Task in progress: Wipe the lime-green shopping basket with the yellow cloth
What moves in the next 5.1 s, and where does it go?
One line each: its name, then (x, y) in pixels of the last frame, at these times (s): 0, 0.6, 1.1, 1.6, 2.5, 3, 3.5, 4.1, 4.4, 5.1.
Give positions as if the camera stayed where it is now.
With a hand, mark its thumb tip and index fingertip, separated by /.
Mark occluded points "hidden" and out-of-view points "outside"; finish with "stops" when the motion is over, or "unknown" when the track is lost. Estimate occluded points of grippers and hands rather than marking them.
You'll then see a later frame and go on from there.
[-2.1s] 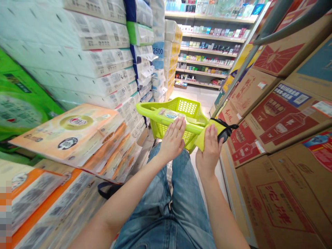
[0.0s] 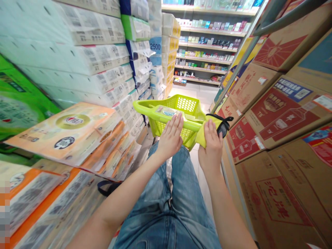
yellow cloth with black trim: (212, 130) (215, 130) (200, 128) (204, 126) (198, 127) (212, 129) (215, 131) (202, 130) (214, 129) (208, 130)
right hand: (204, 142)/(203, 121) (210, 142)/(212, 121) (190, 142)/(186, 122) (192, 139)/(189, 119) (189, 142)/(182, 122) (201, 140)/(203, 120) (209, 142)/(211, 122) (193, 142)/(190, 124) (212, 137)/(214, 119) (201, 146)/(195, 127)

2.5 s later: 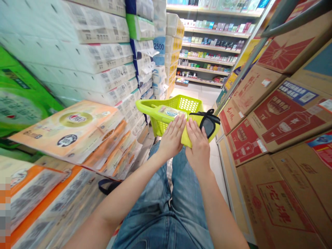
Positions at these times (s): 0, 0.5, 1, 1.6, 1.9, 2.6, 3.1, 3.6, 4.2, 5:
yellow cloth with black trim: (201, 128) (215, 131) (218, 133) (205, 131) (217, 131) (211, 131) (214, 132) (215, 137) (201, 133) (200, 130)
right hand: (191, 144)/(185, 123) (204, 142)/(206, 122) (212, 143)/(215, 124) (196, 144)/(194, 125) (215, 138)/(218, 121) (203, 147)/(197, 128) (208, 139)/(213, 121) (208, 142)/(212, 124) (181, 142)/(194, 125) (182, 139)/(189, 119)

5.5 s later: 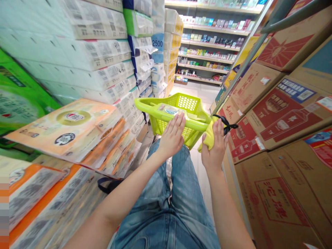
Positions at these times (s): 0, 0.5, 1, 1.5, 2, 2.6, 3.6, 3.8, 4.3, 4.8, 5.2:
yellow cloth with black trim: (213, 132) (201, 129) (208, 130) (213, 132) (200, 129) (204, 129) (198, 129) (210, 132) (199, 130) (213, 129) (207, 131)
right hand: (203, 138)/(215, 121) (185, 141)/(189, 121) (191, 136)/(200, 118) (204, 138)/(214, 121) (181, 138)/(187, 119) (184, 135)/(195, 117) (179, 139)/(186, 120) (195, 139)/(204, 121) (180, 139)/(187, 120) (197, 132)/(206, 115) (193, 138)/(200, 120)

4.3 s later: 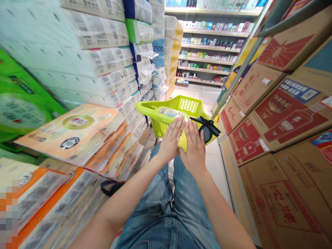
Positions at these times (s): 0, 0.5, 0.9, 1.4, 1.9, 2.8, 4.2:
yellow cloth with black trim: (200, 132) (213, 131) (208, 133) (204, 129) (217, 134) (217, 136) (210, 127)
left hand: (183, 138)/(186, 121) (183, 138)/(186, 120) (183, 138)/(186, 121) (184, 138)/(185, 121) (182, 139)/(186, 121) (181, 139)/(186, 121) (174, 133)/(178, 116)
right hand: (181, 142)/(187, 122) (197, 134)/(206, 118) (194, 141)/(200, 123) (185, 137)/(191, 119) (210, 136)/(216, 121) (213, 135)/(220, 121) (204, 123)/(198, 122)

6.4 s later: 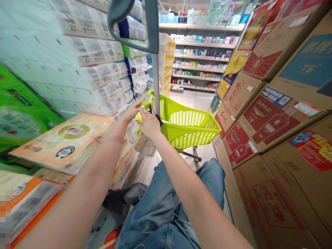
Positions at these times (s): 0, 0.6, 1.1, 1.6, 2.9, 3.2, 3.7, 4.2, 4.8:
yellow cloth with black trim: (145, 119) (141, 124) (146, 128) (180, 125) (146, 92) (145, 72) (145, 66) (142, 71) (142, 74)
lime-green wheeled shopping basket: (183, 124) (181, 128) (178, 125) (173, 125) stops
right hand: (139, 121)/(139, 109) (135, 127)/(136, 114) (145, 137)/(136, 127) (184, 130)/(178, 118) (159, 106)/(142, 105) (157, 95)/(138, 88) (159, 89)/(140, 84) (157, 86)/(138, 83) (157, 91)/(137, 87)

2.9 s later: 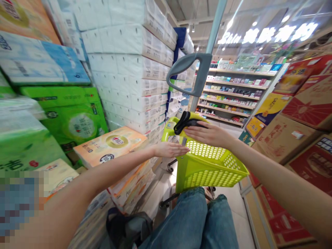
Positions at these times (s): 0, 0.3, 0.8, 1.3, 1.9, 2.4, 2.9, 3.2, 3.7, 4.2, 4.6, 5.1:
yellow cloth with black trim: (190, 124) (196, 110) (196, 106) (192, 109) (192, 112) (189, 130) (187, 135) (192, 112) (189, 131) (188, 131) (198, 103) (193, 117)
right hand: (197, 138)/(184, 136) (199, 129)/(188, 122) (201, 124)/(189, 119) (201, 122)/(188, 118) (199, 125)/(188, 121) (196, 139)/(184, 138) (192, 144)/(181, 143) (200, 124)/(187, 122) (195, 142)/(183, 141) (193, 142)/(182, 140) (202, 118)/(190, 111) (199, 129)/(187, 126)

